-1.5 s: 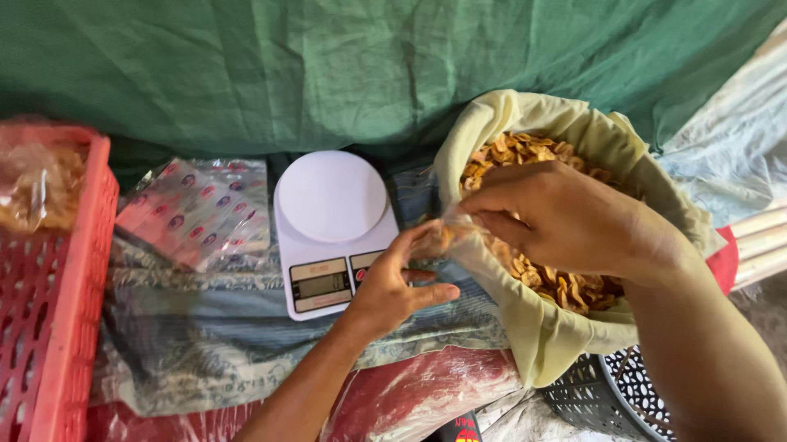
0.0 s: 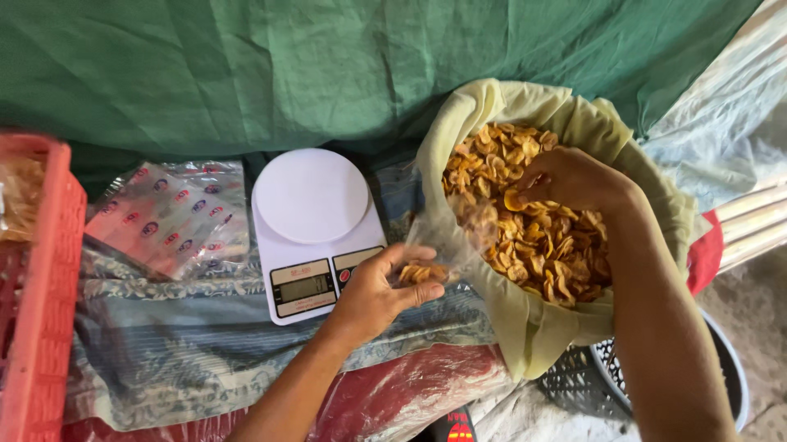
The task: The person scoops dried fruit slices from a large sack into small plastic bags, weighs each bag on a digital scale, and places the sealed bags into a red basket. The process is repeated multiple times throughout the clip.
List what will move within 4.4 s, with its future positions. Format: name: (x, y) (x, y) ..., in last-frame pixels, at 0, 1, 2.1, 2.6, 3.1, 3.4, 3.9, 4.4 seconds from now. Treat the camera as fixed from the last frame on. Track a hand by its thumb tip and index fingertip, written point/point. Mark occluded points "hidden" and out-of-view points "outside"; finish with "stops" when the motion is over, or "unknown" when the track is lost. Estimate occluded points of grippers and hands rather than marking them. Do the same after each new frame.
left hand: (439, 294)/(433, 256) (411, 263)/(415, 232) (431, 278)/(427, 250) (438, 280)/(432, 257) (438, 279)/(433, 254) (437, 278)/(433, 253) (441, 293)/(433, 252) (444, 297)/(433, 249)
right hand: (524, 203)/(518, 198) (478, 251)/(475, 243) (491, 218)/(495, 212) (495, 252)/(487, 216) (508, 205)/(507, 194) (502, 223)/(502, 200) (510, 208)/(509, 203) (522, 197)/(518, 178)

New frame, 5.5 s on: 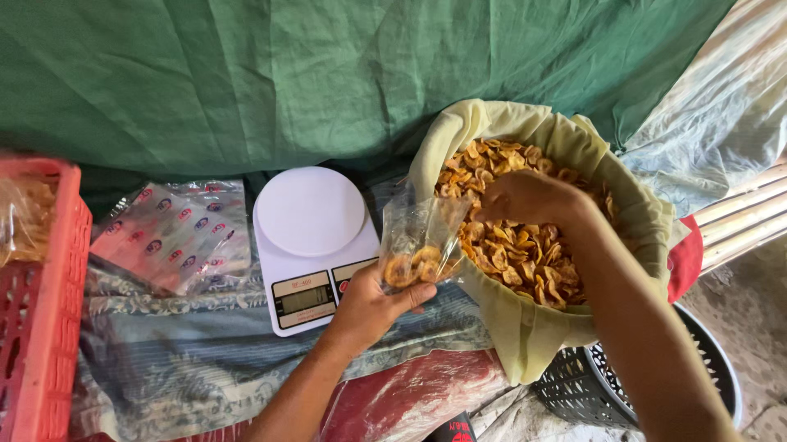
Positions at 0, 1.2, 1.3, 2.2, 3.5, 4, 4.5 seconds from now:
small clear plastic bag of dried fruit slices: (417, 252) (413, 251) (421, 252) (415, 267) (421, 267) stops
dried fruit slice: hidden (493, 184) (480, 218) hidden hidden hidden hidden
left hand: (432, 290)/(426, 273) (414, 273)/(419, 260) (414, 275)/(423, 262) (431, 300)/(427, 263) (433, 298)/(433, 269) (437, 305)/(428, 254) (432, 295)/(428, 270)
right hand: (478, 222)/(493, 214) (512, 186)/(505, 174) (491, 210)/(494, 205) (433, 244)/(429, 238) (457, 251)/(415, 259) (422, 242)/(411, 236) (477, 218)/(471, 201)

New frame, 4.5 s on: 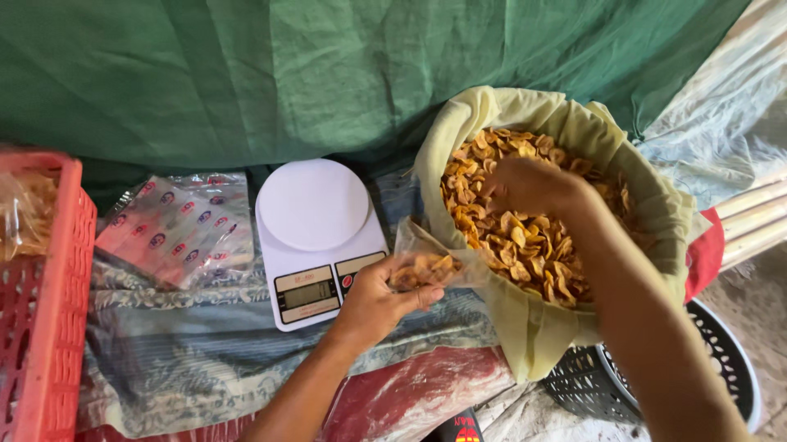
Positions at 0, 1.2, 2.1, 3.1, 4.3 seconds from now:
left hand: (441, 293)/(437, 266) (441, 291)/(430, 259) (435, 288)/(433, 257) (437, 289)/(443, 254) (432, 287)/(424, 245)
right hand: (489, 212)/(483, 195) (490, 229)/(467, 193) (501, 197)/(492, 181) (480, 221)/(463, 207) (439, 247)/(432, 235)

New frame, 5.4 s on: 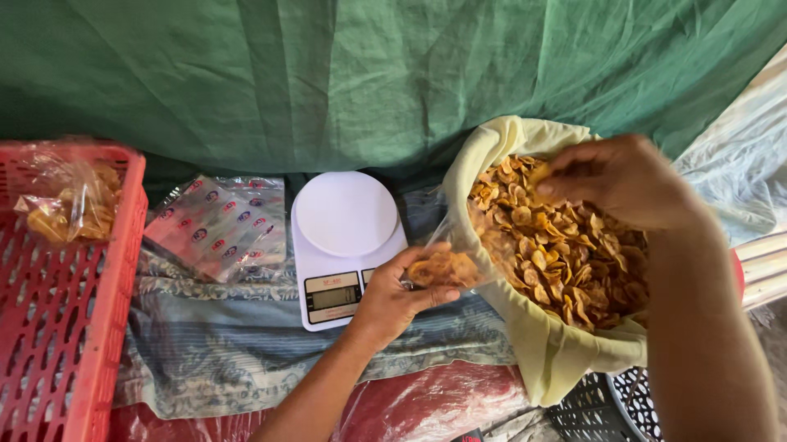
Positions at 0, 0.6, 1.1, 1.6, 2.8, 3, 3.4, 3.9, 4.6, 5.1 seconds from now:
small clear plastic bag of dried fruit slices: (450, 259) (450, 262) (458, 264) (465, 268) (458, 259) (460, 264) (461, 261) (459, 261) (459, 266) (465, 270)
left hand: (458, 293)/(451, 248) (459, 292)/(452, 251) (461, 306)/(460, 260) (466, 301)/(465, 258) (459, 297)/(456, 255) (464, 302)/(464, 267) (461, 297)/(459, 261) (461, 298)/(457, 261) (458, 298)/(458, 263) (463, 304)/(460, 267)
right hand: (541, 190)/(538, 177) (489, 238)/(487, 229) (492, 268)/(484, 255) (538, 222)/(530, 198) (500, 265)/(497, 243) (500, 257)/(494, 235) (551, 235)/(541, 218) (551, 224)/(551, 213) (558, 249)/(576, 240) (591, 200)/(584, 181)

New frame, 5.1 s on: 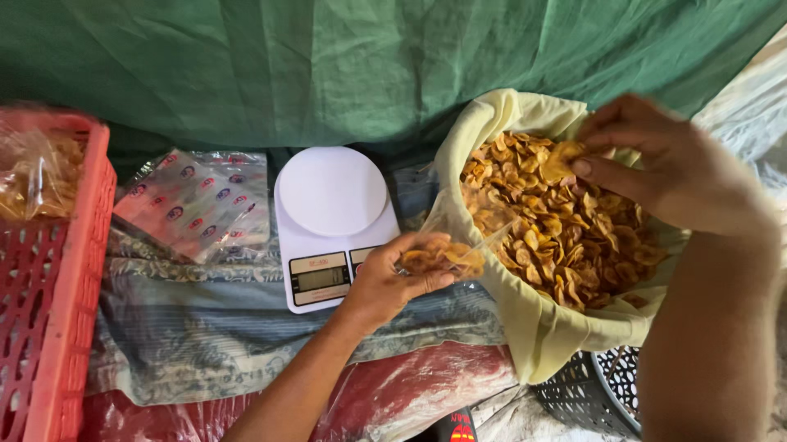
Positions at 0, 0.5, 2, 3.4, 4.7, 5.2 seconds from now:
small clear plastic bag of dried fruit slices: (451, 248) (444, 245) (440, 245) (339, 160) (341, 192) (341, 192)
dried fruit slice: (562, 161) (468, 183) hidden hidden hidden hidden
left hand: (449, 282)/(446, 245) (445, 278)/(445, 238) (443, 272)/(436, 239) (477, 347)/(468, 348) (472, 305)/(463, 298) (468, 308)/(454, 301)
right hand: (581, 175)/(575, 155) (485, 214)/(461, 205) (552, 209)/(548, 193) (366, 177)/(332, 169) (468, 155)/(468, 143) (527, 227)/(524, 207)

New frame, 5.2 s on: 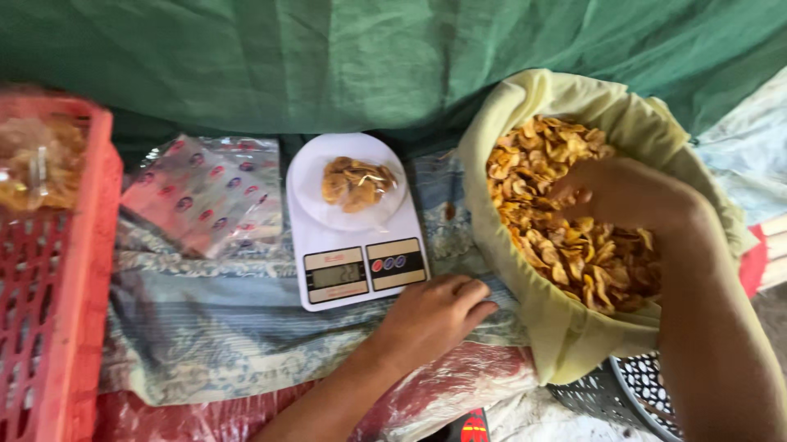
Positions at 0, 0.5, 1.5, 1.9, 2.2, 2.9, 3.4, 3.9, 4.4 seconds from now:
dried fruit slice: hidden hidden (549, 201) (554, 203) (565, 202) (560, 195) (557, 198) (461, 213) (344, 229)
right hand: (557, 221)/(552, 199) (560, 236)/(556, 212) (556, 197)/(552, 190) (564, 202)/(558, 191) (571, 210)/(583, 204) (565, 212)/(560, 186) (566, 198)/(578, 182) (479, 222)/(481, 195) (370, 243)/(356, 233)

